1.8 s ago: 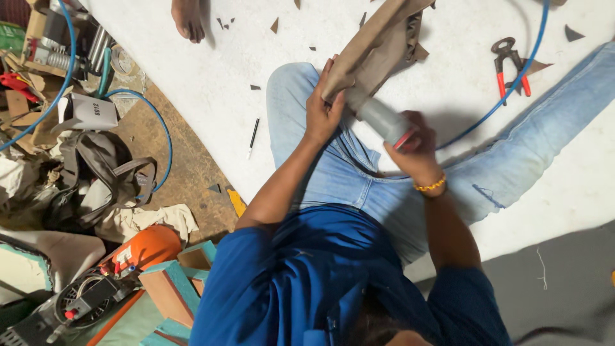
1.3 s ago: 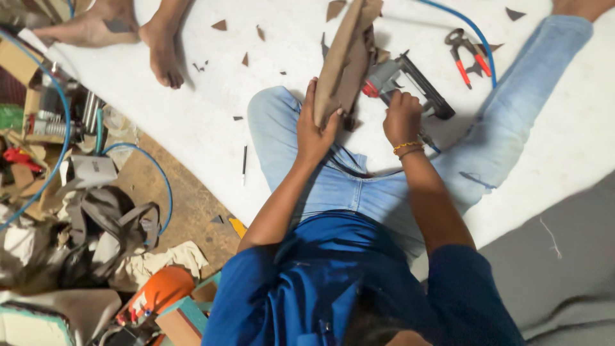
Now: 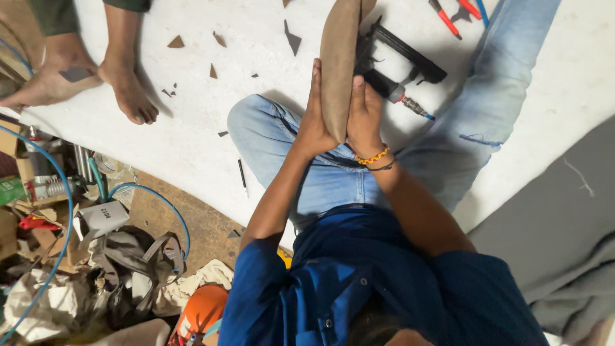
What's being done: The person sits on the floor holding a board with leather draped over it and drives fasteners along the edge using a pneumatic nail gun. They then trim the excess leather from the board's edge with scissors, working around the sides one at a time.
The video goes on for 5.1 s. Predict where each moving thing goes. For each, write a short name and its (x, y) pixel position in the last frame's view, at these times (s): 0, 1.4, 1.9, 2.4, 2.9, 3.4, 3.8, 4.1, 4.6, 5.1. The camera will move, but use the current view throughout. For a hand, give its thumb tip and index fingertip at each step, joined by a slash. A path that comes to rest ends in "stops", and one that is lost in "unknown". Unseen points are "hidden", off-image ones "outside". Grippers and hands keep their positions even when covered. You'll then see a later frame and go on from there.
brown leather-covered board: (341, 65) (330, 50) (311, 57) (317, 62) (319, 50) (316, 43) (310, 51) (313, 42) (315, 43) (302, 56)
grey and red pneumatic nail gun: (396, 67) (396, 67) (396, 67) (395, 61) (384, 47) (340, 81) (364, 51) (379, 69) (380, 75) (380, 75)
left hand: (349, 118)/(312, 66) (328, 142)/(345, 90) (289, 87)/(271, 60) (291, 86)/(276, 45) (288, 63)/(283, 12) (269, 75)/(273, 12) (286, 70)/(271, 11) (291, 62)/(254, 7) (276, 48)/(254, 9) (265, 87)/(252, 60)
right hand: (360, 79)/(340, 81) (338, 93)/(325, 103) (301, 86)/(298, 99) (352, 85)/(367, 71) (368, 72)/(388, 47) (332, 105)/(334, 95) (351, 81)/(360, 68) (346, 92)/(349, 77) (287, 86)/(285, 78) (279, 92)/(280, 94)

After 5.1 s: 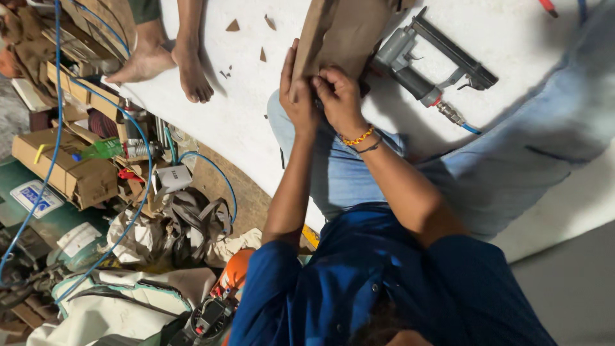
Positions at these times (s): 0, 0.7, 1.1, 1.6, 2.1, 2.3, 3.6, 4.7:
brown leather-covered board: (341, 40) (346, 37) (343, 36) (342, 41) (353, 34) (353, 33) (361, 10) (293, 53)
grey and red pneumatic nail gun: (430, 62) (423, 57) (365, 97) (357, 106) (383, 95) (364, 97) (403, 89) (397, 117)
left hand: (297, 75)/(290, 46) (323, 72)/(309, 45) (322, 76)/(304, 41) (321, 85)/(281, 46) (330, 73)/(314, 38) (325, 79)/(315, 39) (335, 12)/outside (227, 96)/(253, 95)
right hand: (314, 79)/(316, 82) (408, 77)/(420, 55) (371, 122)/(378, 102) (363, 127)/(364, 115) (391, 119)/(395, 105) (374, 121)/(381, 113) (392, 114)/(390, 93) (432, 38)/(411, 16)

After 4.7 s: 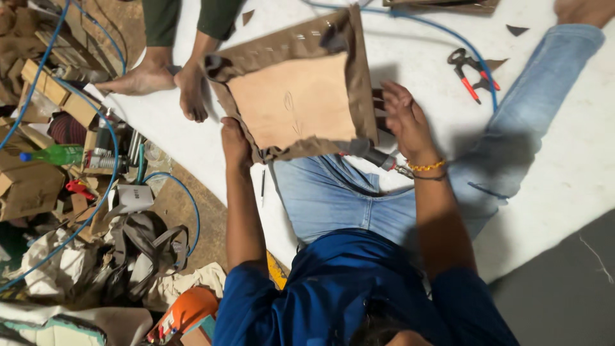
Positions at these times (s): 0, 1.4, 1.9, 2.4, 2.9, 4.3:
brown leather-covered board: (291, 94) (371, 132) (369, 148) (374, 89) hidden hidden
grey and red pneumatic nail gun: (373, 154) hidden hidden hidden (379, 144) (354, 85)
left hand: (226, 117)/(249, 122) (323, 125)/(351, 116) (299, 111)/(312, 112) (279, 115)/(296, 108) (331, 140)/(328, 135) (317, 127)/(321, 121)
right hand: (403, 97)/(388, 83) (433, 121)/(420, 129) (423, 137)/(421, 152) (427, 118)/(427, 114) (386, 173)/(390, 165) (340, 167)/(344, 160)

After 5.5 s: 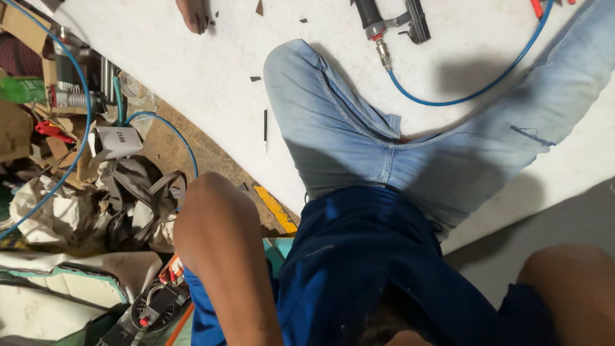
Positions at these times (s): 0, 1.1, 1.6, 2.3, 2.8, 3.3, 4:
brown leather-covered board: hidden hidden hidden outside outside (413, 42) (413, 42)
left hand: (280, 315)/(262, 328) (315, 306)/(263, 331) (323, 72)/(304, 45) (332, 45)/(311, 30) outside (405, 66)/(394, 41) (390, 85)/(393, 69)

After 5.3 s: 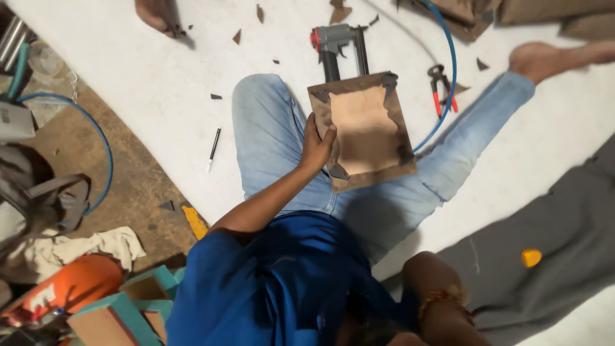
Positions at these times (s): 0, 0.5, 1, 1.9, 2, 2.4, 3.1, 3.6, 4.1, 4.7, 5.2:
brown leather-covered board: (363, 130) (363, 129) (363, 129) (363, 129) (363, 129) (365, 127) (375, 137) (400, 151) (392, 153) (382, 157) (383, 156)
large brass-handled scissors: hidden hidden hidden (374, 236) (372, 240) (365, 224) (458, 262) (410, 278) (411, 251) (396, 226) (396, 230)
left hand: (332, 124)/(315, 110) (238, 13)/(249, 4) unknown

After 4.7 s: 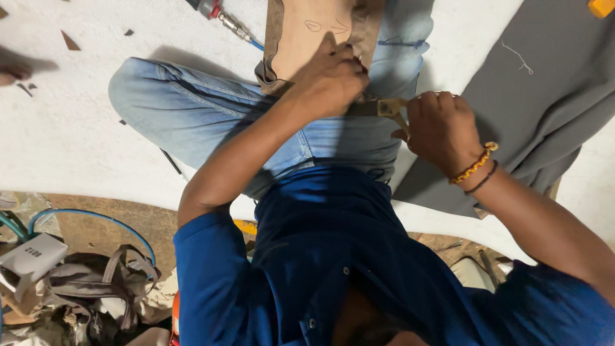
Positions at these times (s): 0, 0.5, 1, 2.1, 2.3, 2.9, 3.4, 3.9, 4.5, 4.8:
brown leather-covered board: (320, 40) (321, 38) (323, 34) (321, 35) (326, 23) (327, 10) (319, 3) outside outside (329, 2)
large brass-handled scissors: (386, 109) (391, 110) (380, 104) (397, 143) (379, 147) (360, 105) (363, 83) (372, 49) (363, 49) (363, 57)
left hand: (358, 97)/(357, 87) (356, 82)/(352, 76) (349, 70)/(345, 67) (344, 73)/(334, 75) (355, 57)/(348, 67) (347, 57)/(342, 66) (341, 66)/(337, 71) (339, 73)/(334, 75) (339, 77)/(336, 72) (334, 85)/(332, 80)
right hand: (396, 136)/(418, 111) (412, 124)/(429, 120) (400, 124)/(418, 118) (413, 184)/(395, 185) (402, 186)/(381, 192) (369, 135)/(353, 145) (366, 121)/(358, 136) (380, 89)/(373, 114) (366, 85)/(367, 111) (367, 88)/(358, 116)

